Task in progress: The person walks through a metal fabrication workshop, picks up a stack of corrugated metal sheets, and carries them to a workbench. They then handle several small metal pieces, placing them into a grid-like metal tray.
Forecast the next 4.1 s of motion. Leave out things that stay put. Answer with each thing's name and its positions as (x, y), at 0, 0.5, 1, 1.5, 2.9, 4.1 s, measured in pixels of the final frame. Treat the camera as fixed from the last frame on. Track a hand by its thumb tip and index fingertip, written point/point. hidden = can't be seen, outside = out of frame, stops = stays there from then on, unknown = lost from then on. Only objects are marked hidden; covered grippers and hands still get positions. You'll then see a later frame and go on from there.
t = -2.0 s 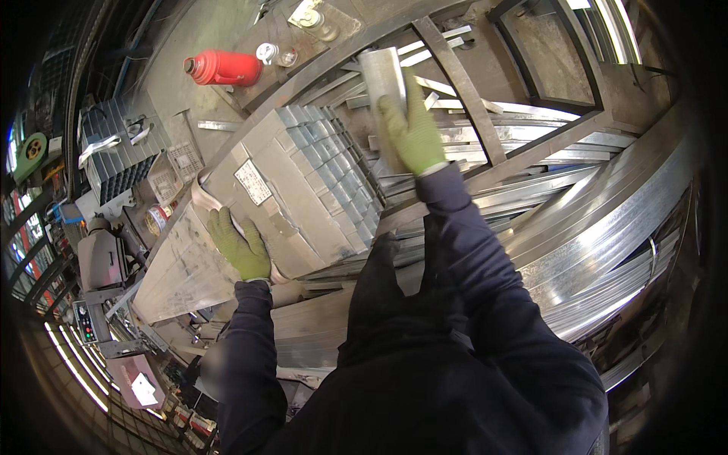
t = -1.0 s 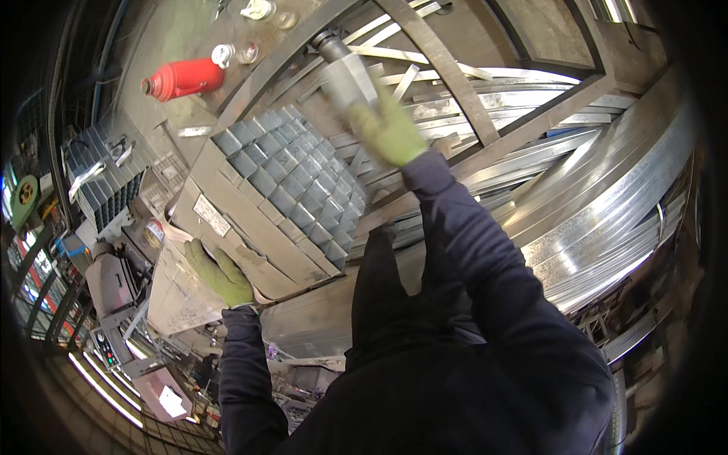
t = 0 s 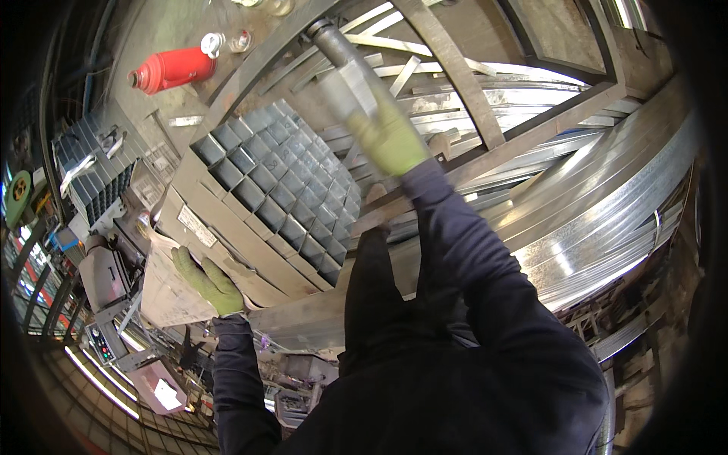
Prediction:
short rectangular steel tube: (359, 109) (333, 152) (357, 133) (305, 122) (276, 124) (280, 191)
right hand: (341, 138)/(353, 100) (339, 146)/(350, 109) (341, 145)/(352, 114) (309, 116)/(322, 84) (291, 105)/(303, 62) (274, 187)/(279, 124)

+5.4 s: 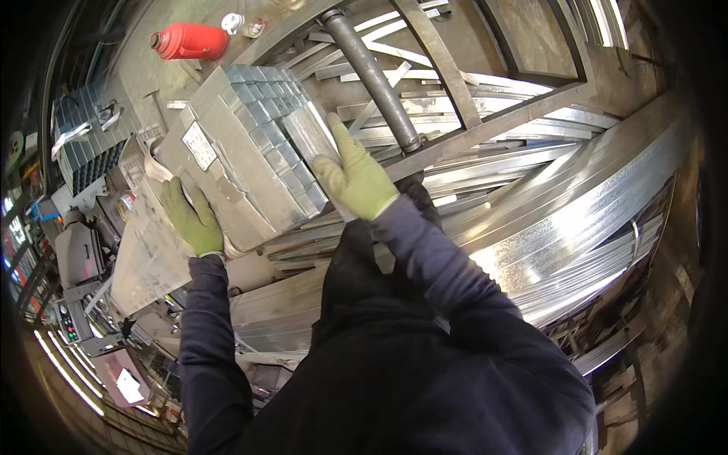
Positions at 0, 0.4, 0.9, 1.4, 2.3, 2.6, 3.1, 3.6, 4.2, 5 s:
short rectangular steel tube: (322, 157) (315, 146) (374, 87) (328, 134) (328, 116) (324, 115) (344, 77) (334, 127) (311, 115) (340, 123)
left hand: (197, 192)/(178, 179) (196, 192)/(176, 180) (193, 196)/(174, 183) (192, 197)/(171, 184) (187, 205)/(168, 192) (188, 206)/(168, 192) (187, 204)/(167, 190) (189, 204)/(168, 188) (188, 203)/(169, 189) (196, 195)/(176, 182)
right hand: (336, 144)/(351, 101) (323, 140)/(335, 100) (342, 99)/(361, 66) (331, 126)/(343, 95) (333, 112)/(343, 91) (330, 111)/(340, 89) (328, 83)/(343, 61) (332, 120)/(343, 98) (312, 114)/(324, 87) (329, 126)/(344, 95)

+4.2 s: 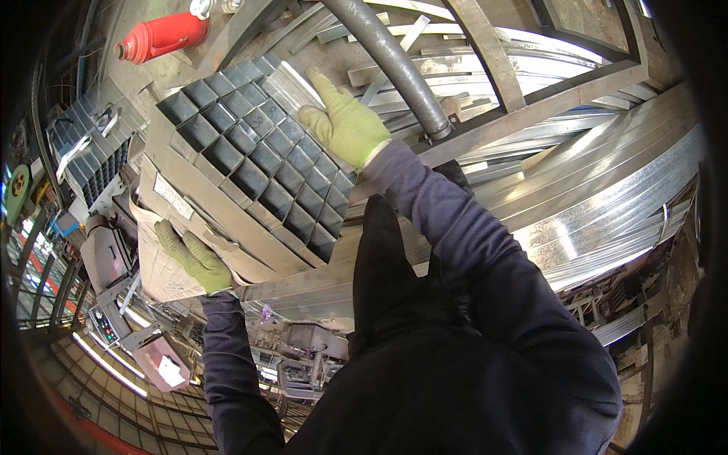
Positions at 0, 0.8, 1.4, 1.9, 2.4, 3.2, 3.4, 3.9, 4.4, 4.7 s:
short rectangular steel tube: (307, 110) (343, 129) (325, 169) (322, 129) (325, 166) (232, 91) (208, 100) (276, 25) (218, 87) (223, 86)
left hand: (187, 236)/(164, 223) (193, 227)/(169, 215) (198, 213)/(168, 207) (200, 211)/(170, 206) (198, 217)/(169, 210) (200, 219)/(172, 212) (199, 221)/(172, 213) (196, 226)/(171, 216) stops
right hand: (308, 110)/(320, 69) (329, 137)/(344, 87) (311, 172)/(325, 106) (305, 138)/(305, 81) (309, 162)/(318, 95) (203, 92)/(216, 11) (190, 84)/(205, 21) (236, 39)/outside (204, 77)/(225, 15) (215, 74)/(235, 19)

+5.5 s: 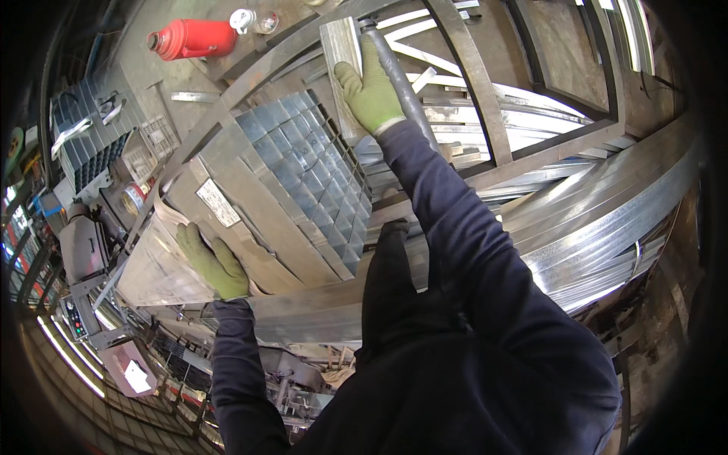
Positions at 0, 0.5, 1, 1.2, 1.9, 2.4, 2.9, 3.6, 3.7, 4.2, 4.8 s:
short rectangular steel tube: (347, 77) (334, 109) (332, 106) (373, 123) (377, 185) (382, 202) (380, 193) (370, 194) (369, 188) (381, 202) (357, 203)
left hand: (214, 241)/(192, 226) (212, 242)/(189, 226) (210, 244)/(186, 227) (210, 243)/(186, 226) (209, 224)/(187, 209) (217, 213)/(188, 200) (205, 212)/(181, 192) (189, 204)/(177, 183) (191, 204)/(180, 183) (214, 237)/(187, 212) (206, 244)/(183, 220)
right hand: (328, 78)/(347, 53) (335, 98)/(349, 69) (334, 99)/(347, 71) (359, 125)/(374, 94) (372, 188)/(386, 150) (384, 218)/(387, 168) (377, 212)/(375, 164) (367, 211)/(368, 171) (371, 203)/(372, 166) (382, 216)/(381, 178) (361, 224)/(365, 162)

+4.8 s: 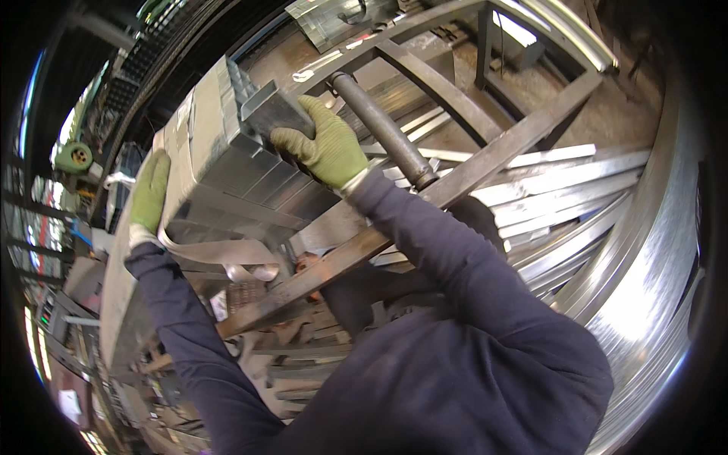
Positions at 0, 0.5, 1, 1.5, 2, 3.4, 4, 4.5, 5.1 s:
short rectangular steel tube: (293, 131) (288, 98) (267, 95) (282, 56) (262, 72) (339, 122) (316, 137) (295, 115) (292, 104)
left hand: (157, 162)/(158, 152) (154, 183)/(154, 170) (156, 185)/(155, 169) (161, 177)/(159, 157) (161, 175)/(160, 157) (153, 172)/(151, 162) (162, 163)/(159, 153) (177, 171)/(171, 159) (186, 175)/(177, 161)
right hand: (286, 129)/(304, 92) (273, 105)/(291, 76) (260, 89)/(278, 67) (255, 64)/(275, 43) (249, 64)/(262, 53) (308, 119)/(321, 107) (309, 124)/(310, 105) (279, 101)/(295, 84) (274, 95)/(299, 74)

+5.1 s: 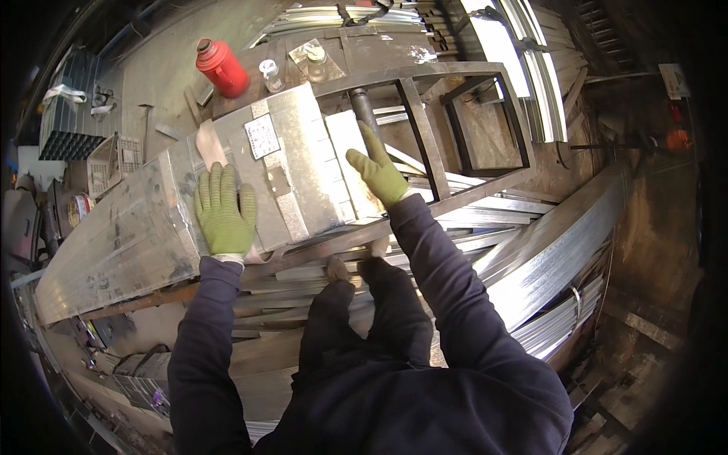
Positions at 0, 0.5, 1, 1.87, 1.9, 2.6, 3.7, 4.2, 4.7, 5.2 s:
short rectangular steel tube: (355, 163) (347, 142) (344, 135) (355, 167) (354, 168) (313, 142) (142, 215) (130, 201) (118, 231) (199, 434)
left hand: (245, 190)/(228, 168) (244, 194)/(229, 171) (243, 196)/(228, 173) (243, 194)/(227, 171) (243, 194)/(227, 171) (258, 178)/(242, 159) (310, 397)/(315, 391) (322, 435)/(331, 433) (395, 406)/(410, 398) (324, 443)/(330, 441)
right hand: (348, 155)/(359, 125) (341, 132)/(353, 99) (349, 118)/(358, 94) (367, 151)/(377, 113) (363, 154)/(373, 116) (307, 138)/(289, 95) (147, 232)/(128, 214) (128, 214)/(120, 193) (110, 241)/(95, 224) (197, 439)/(183, 431)

